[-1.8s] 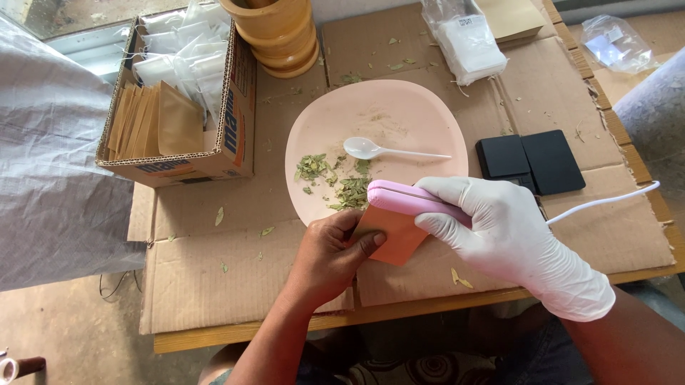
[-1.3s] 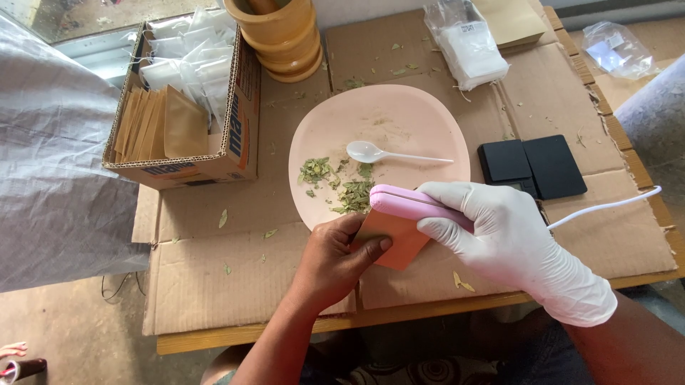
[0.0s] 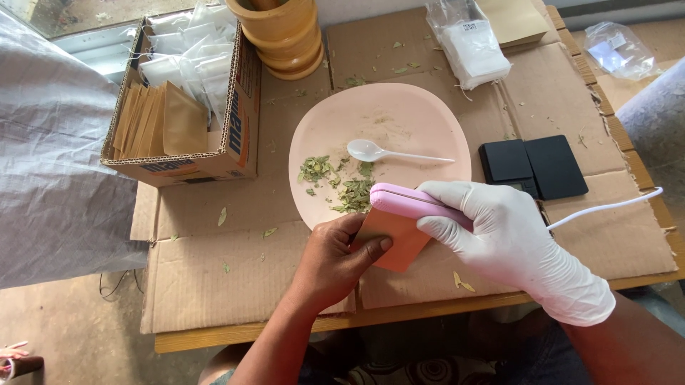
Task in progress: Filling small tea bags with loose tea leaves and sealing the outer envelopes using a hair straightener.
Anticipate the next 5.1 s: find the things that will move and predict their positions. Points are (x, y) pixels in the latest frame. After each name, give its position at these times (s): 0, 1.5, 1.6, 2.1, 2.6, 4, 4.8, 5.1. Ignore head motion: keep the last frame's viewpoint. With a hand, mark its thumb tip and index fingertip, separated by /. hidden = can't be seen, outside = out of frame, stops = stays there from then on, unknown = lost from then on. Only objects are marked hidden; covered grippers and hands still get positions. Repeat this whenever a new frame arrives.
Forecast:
pink hair straightener: (422, 204) (420, 205) (420, 205) (419, 208) (435, 190) (565, 113) stops
brown paper envelope: (395, 238) (395, 240) (395, 240) (394, 242) (397, 235) (368, 216) (372, 235) (380, 245)
left hand: (385, 240)/(374, 248) (383, 232)/(377, 242) (383, 230)/(387, 230) (382, 231)/(385, 237) (379, 231)/(380, 240) (354, 214)/(356, 193) (337, 207)/(333, 193) (349, 227)/(348, 202)
right hand: (421, 220)/(417, 203) (420, 223)/(415, 203) (419, 223)/(413, 201) (418, 226)/(412, 202) (425, 205)/(412, 182) (452, 175)/(440, 165) (390, 240)/(373, 220) (407, 237)/(383, 217)

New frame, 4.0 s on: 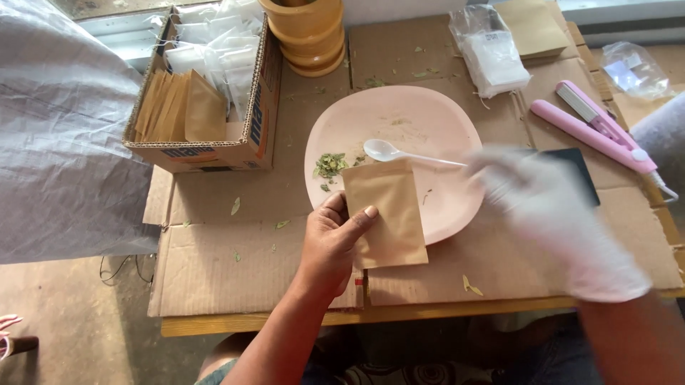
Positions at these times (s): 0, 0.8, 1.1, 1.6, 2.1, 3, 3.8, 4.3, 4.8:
brown paper envelope: (385, 214) (387, 233) (395, 243) (381, 224) (160, 73) (197, 95) (211, 107) stops
left hand: (373, 210)/(374, 191) (356, 203)/(352, 188) (366, 223)/(366, 198) (345, 216)/(352, 192) (135, 93)/(121, 83) (168, 99)/(168, 104) (190, 118)/(182, 117) (188, 115)/(170, 116) (186, 123)/(172, 122)
right hand: (472, 179)/(460, 168) (406, 239)/(390, 218) (424, 236)/(401, 216) (435, 217)/(420, 191) (458, 195)/(441, 180) (457, 193)/(442, 182) stops

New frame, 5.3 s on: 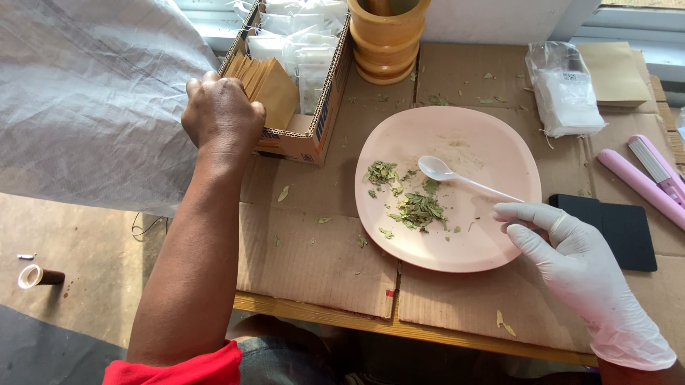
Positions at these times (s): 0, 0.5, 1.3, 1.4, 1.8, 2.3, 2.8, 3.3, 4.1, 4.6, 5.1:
small white tea bag: hidden hidden hidden hidden (324, 65) (357, 99) (389, 173) (396, 186) (402, 195) (408, 192) (406, 199)
left hand: (253, 105)/(241, 99) (274, 66)/(270, 60) (300, 67)/(311, 67) (301, 68)/(312, 67) (303, 50)/(319, 51) (344, 92)/(350, 86) (371, 163)/(368, 163) (379, 174)/(376, 172) (385, 185)/(384, 183) (391, 187)/(391, 183) (394, 191)/(392, 185)
right hand: (511, 228)/(496, 215) (519, 226)/(504, 210) (523, 223)/(509, 206) (525, 225)/(510, 208) (537, 225)/(521, 208) (637, 225)/(633, 204) (643, 250)/(629, 226) (626, 260)/(597, 245) (626, 265)/(597, 252) (639, 253)/(624, 230) (635, 250)/(628, 227)

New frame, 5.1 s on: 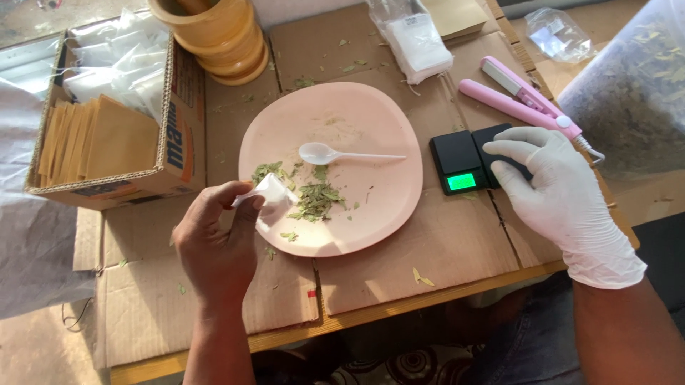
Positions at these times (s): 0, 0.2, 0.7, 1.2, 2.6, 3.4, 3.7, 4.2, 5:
small white tea bag: (272, 199) (265, 191) (265, 198) (272, 208) (372, 234) (464, 135) (456, 136) stops
left hand: (256, 195)/(250, 190) (254, 196)/(249, 190) (264, 199)/(252, 191) (264, 198)/(249, 191) (361, 231)/(352, 219) (274, 249)/(271, 238) (273, 244)/(270, 233) (274, 244)/(272, 234) (283, 241)/(281, 235)
right hand: (498, 166)/(487, 146) (496, 164)/(487, 146) (496, 165)/(486, 147) (495, 165)/(485, 148) (387, 231)/(375, 207) (484, 116)/(466, 117) (471, 110)/(457, 110) (466, 116)/(449, 110) (489, 94)/(466, 82)

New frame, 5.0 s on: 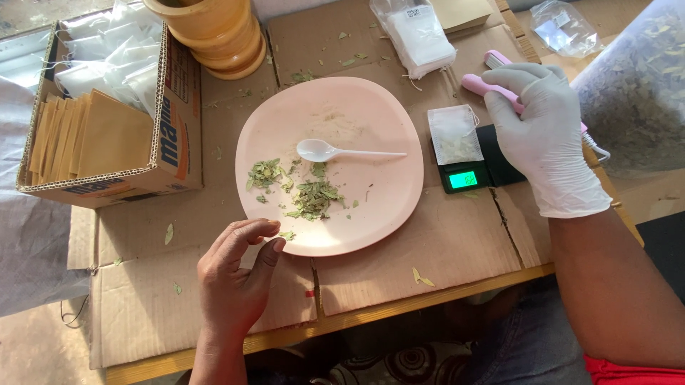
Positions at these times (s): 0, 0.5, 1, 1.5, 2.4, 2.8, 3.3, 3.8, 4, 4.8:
small white tea bag: (455, 135) (455, 135) (455, 135) (455, 135) (455, 135) (448, 137) (456, 134) (359, 185) (340, 203) (301, 196)
left hand: (279, 239)/(277, 232) (279, 239)/(276, 232) (282, 240)/(282, 233) (283, 241)/(280, 233) (281, 241)/(280, 232) (281, 239)/(279, 233) (281, 239)/(279, 231) (331, 217)/(315, 175) (340, 216)/(326, 179) (294, 190)/(284, 185)
right hand: (492, 88)/(469, 75) (499, 91)/(479, 78) (495, 94)/(471, 78) (493, 95)/(471, 78) (464, 109)/(459, 94) (459, 118)/(443, 104) (467, 97)/(454, 98) (388, 163)/(375, 143) (360, 186)/(346, 174) (365, 193)/(342, 170)

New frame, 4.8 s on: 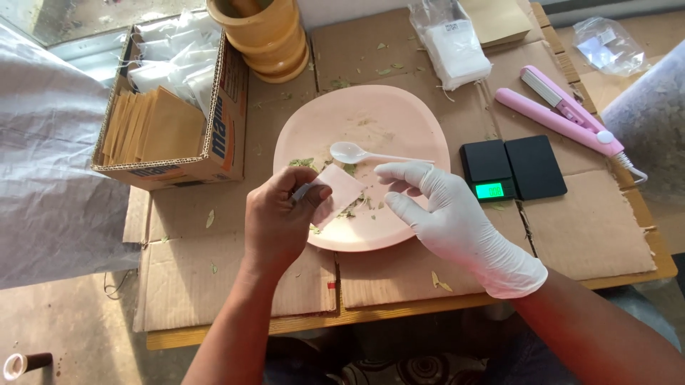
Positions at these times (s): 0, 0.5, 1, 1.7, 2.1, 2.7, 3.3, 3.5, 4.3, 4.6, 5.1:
small white tea bag: (334, 192) (353, 195) (362, 192) (361, 193) (362, 192) (367, 182) (362, 183) (354, 179) (326, 180) (329, 182) (327, 185)
left hand: (328, 187)/(320, 182) (344, 188)/(341, 183) (367, 200)/(358, 176) (360, 180)/(351, 185) (361, 174)/(350, 187) (375, 219)/(362, 153) (365, 205)/(363, 167) (359, 195)/(355, 164) (313, 194)/(323, 171) (316, 198)/(328, 175) (315, 197)/(324, 182)
right hand: (394, 194)/(374, 172) (375, 196)/(363, 169) (374, 199)/(366, 172) (370, 196)/(368, 181) (370, 190)/(372, 182) (381, 178)/(375, 177) (378, 183)/(374, 184) (384, 179)/(377, 180) (396, 169)/(382, 168) stops

